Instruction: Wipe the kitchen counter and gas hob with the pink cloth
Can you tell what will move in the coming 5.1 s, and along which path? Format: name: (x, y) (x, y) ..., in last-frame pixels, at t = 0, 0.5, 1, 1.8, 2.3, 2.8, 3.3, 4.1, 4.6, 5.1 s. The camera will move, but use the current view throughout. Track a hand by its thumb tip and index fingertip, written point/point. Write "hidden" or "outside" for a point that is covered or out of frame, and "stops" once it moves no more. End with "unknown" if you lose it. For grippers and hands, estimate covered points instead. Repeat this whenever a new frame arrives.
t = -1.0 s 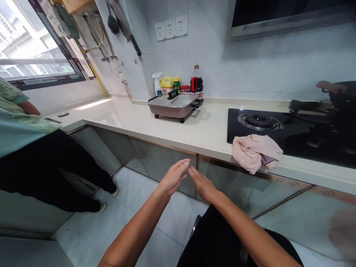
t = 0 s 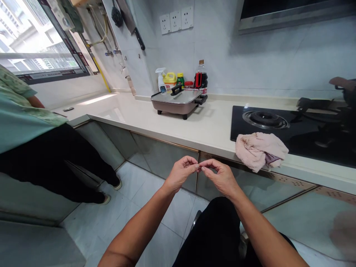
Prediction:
left hand: (202, 165)/(197, 165) (203, 167)/(197, 167) (192, 161)/(189, 165) (194, 164)/(195, 164) (203, 170)/(201, 167) (195, 168)/(195, 168) (200, 179)/(202, 168) (175, 166)/(185, 166) (176, 170)/(184, 169) (186, 173)/(184, 175)
right hand: (202, 168)/(198, 167) (199, 168)/(199, 169) (201, 167)/(199, 168) (202, 163)/(198, 167) (201, 168)/(203, 168) (203, 168)/(200, 168) (199, 168)/(196, 165) (198, 168)/(195, 157) (196, 177)/(193, 171) (197, 173)/(193, 167)

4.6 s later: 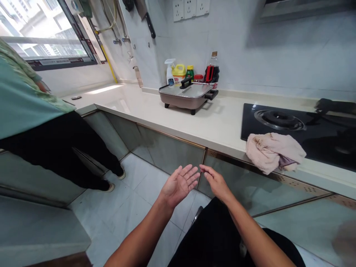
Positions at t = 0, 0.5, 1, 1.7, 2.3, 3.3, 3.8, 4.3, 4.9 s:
pink cloth: (275, 152) (275, 152) (275, 152) (275, 152) (270, 151) (203, 166) (190, 156) (195, 165) (237, 92)
left hand: (182, 165)/(190, 165) (193, 169)/(191, 170) (194, 167)/(192, 173) (194, 163)/(201, 169) (201, 161)/(208, 164) (197, 166)/(193, 169) (187, 149)/(181, 156) (181, 171)/(179, 165) (207, 93)/(201, 90)
right hand: (203, 173)/(198, 167) (205, 169)/(200, 163) (204, 173)/(201, 164) (206, 176)/(199, 167) (278, 146)/(286, 138) (210, 151)/(209, 157) (211, 148)/(207, 155) (219, 144)/(216, 152) (271, 84)/(266, 85)

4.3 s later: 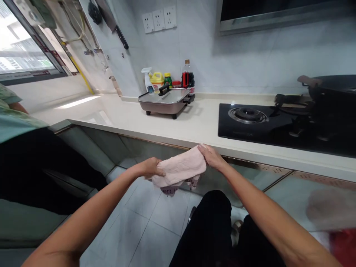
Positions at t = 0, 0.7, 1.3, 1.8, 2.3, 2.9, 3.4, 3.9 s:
pink cloth: (179, 168) (206, 99) (208, 136) (206, 135) (218, 136) (275, 144) (227, 139) (175, 127)
left hand: (167, 176)/(165, 171) (181, 101)/(177, 99) (212, 134)/(206, 128) (213, 134)/(203, 126) (239, 146)/(222, 128) (309, 169)/(293, 145) (233, 151)/(227, 137) (174, 131)/(168, 127)
right hand: (198, 145)/(197, 153) (229, 90)/(227, 91) (237, 177)/(233, 174) (248, 212)/(236, 211) unknown

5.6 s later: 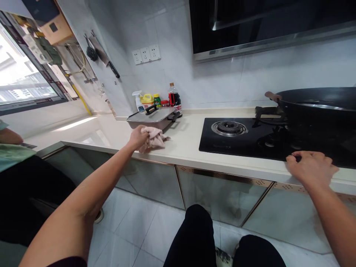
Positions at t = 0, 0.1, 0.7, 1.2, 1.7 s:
pink cloth: hidden (151, 134) (156, 151) (187, 141) (190, 126)

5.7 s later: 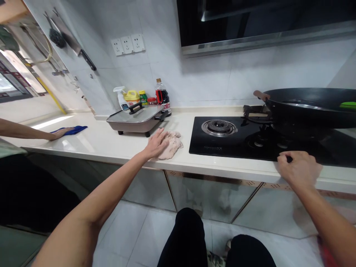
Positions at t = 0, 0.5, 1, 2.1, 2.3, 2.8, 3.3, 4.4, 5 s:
pink cloth: (169, 145) (183, 134) hidden (242, 128) (239, 134) (252, 159) (228, 156) (182, 164) (251, 170)
left hand: (171, 144)/(170, 133) (191, 133)/(185, 128) unknown
right hand: (283, 154)/(280, 157) (281, 155)/(279, 157) (280, 155)/(277, 156) (280, 152)/(277, 154) (280, 153)/(277, 154) (290, 150)/(286, 150) (284, 151)/(283, 153) (275, 155)/(276, 154) (292, 151)/(286, 151)

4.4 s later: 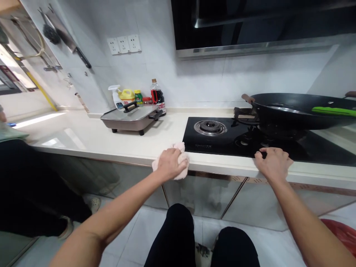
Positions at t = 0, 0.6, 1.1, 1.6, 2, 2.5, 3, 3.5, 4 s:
pink cloth: (173, 161) (235, 166) (277, 168) (220, 161) (221, 158) (306, 157) (293, 151) (274, 137) (273, 154)
left hand: (183, 158)/(178, 154) (255, 179)/(247, 164) (286, 186)/(296, 170) (179, 146)/(178, 142) (179, 148)/(178, 145) stops
right hand: (257, 153)/(259, 152) (270, 149)/(266, 149) (276, 162)/(277, 157) (217, 168)/(219, 156) (223, 160)/(224, 153) (308, 155)/(325, 154) (291, 151)/(311, 151) (273, 134)/(282, 129) (271, 150)/(279, 150)

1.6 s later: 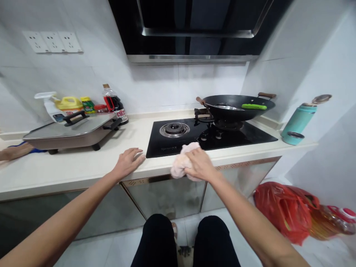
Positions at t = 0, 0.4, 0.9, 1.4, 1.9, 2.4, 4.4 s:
pink cloth: (186, 162) (187, 158) (246, 143) (238, 140) (225, 132) (226, 146) hidden
right hand: (184, 169)/(185, 157) (188, 160)/(189, 153) (246, 141)/(255, 138) (236, 140)/(247, 138) (223, 129)/(229, 124) (223, 143)/(229, 141) unknown

